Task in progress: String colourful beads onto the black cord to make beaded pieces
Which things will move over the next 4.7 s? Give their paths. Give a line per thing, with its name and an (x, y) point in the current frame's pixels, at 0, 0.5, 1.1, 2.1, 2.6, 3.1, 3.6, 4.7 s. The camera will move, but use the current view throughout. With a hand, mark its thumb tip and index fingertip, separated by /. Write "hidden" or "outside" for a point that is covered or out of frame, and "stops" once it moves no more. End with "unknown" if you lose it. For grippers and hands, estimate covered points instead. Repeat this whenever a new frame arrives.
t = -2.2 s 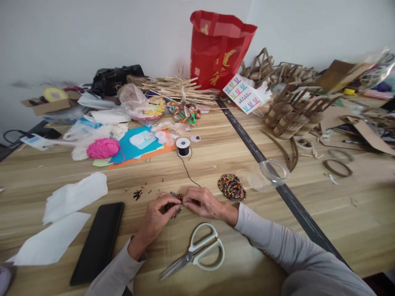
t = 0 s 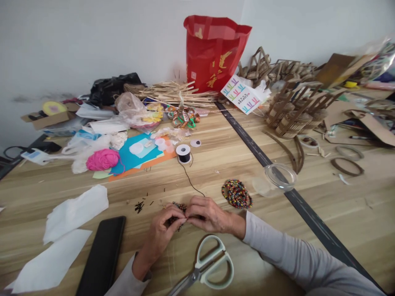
black cord: (192, 186) (192, 184) (191, 185) (191, 186) (189, 188) (189, 191) (188, 193) (187, 190)
left hand: (184, 218)/(184, 224) (182, 218)/(182, 220) (182, 216)/(184, 219) (180, 222)/(181, 230) (182, 220)/(184, 225) (180, 220)/(181, 225) (180, 220)/(181, 225) (176, 217)/(178, 221)
right hand: (188, 222)/(187, 222) (189, 230)/(190, 220) (186, 222)/(188, 224) (191, 223)/(191, 224) (191, 223)/(187, 210) (182, 222)/(181, 217) (182, 223)/(182, 223) (184, 215)/(184, 219)

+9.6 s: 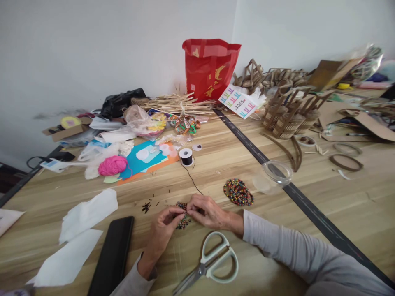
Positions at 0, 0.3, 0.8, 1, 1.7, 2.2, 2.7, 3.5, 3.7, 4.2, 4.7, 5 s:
right hand: (188, 212)/(189, 215) (189, 213)/(189, 215) (189, 212)/(189, 215) (189, 213)/(189, 215) (189, 214)/(189, 217) (189, 214)/(189, 217) (188, 216)/(188, 214) (194, 205)/(200, 212) (191, 211)/(194, 213) (186, 218)/(187, 218) stops

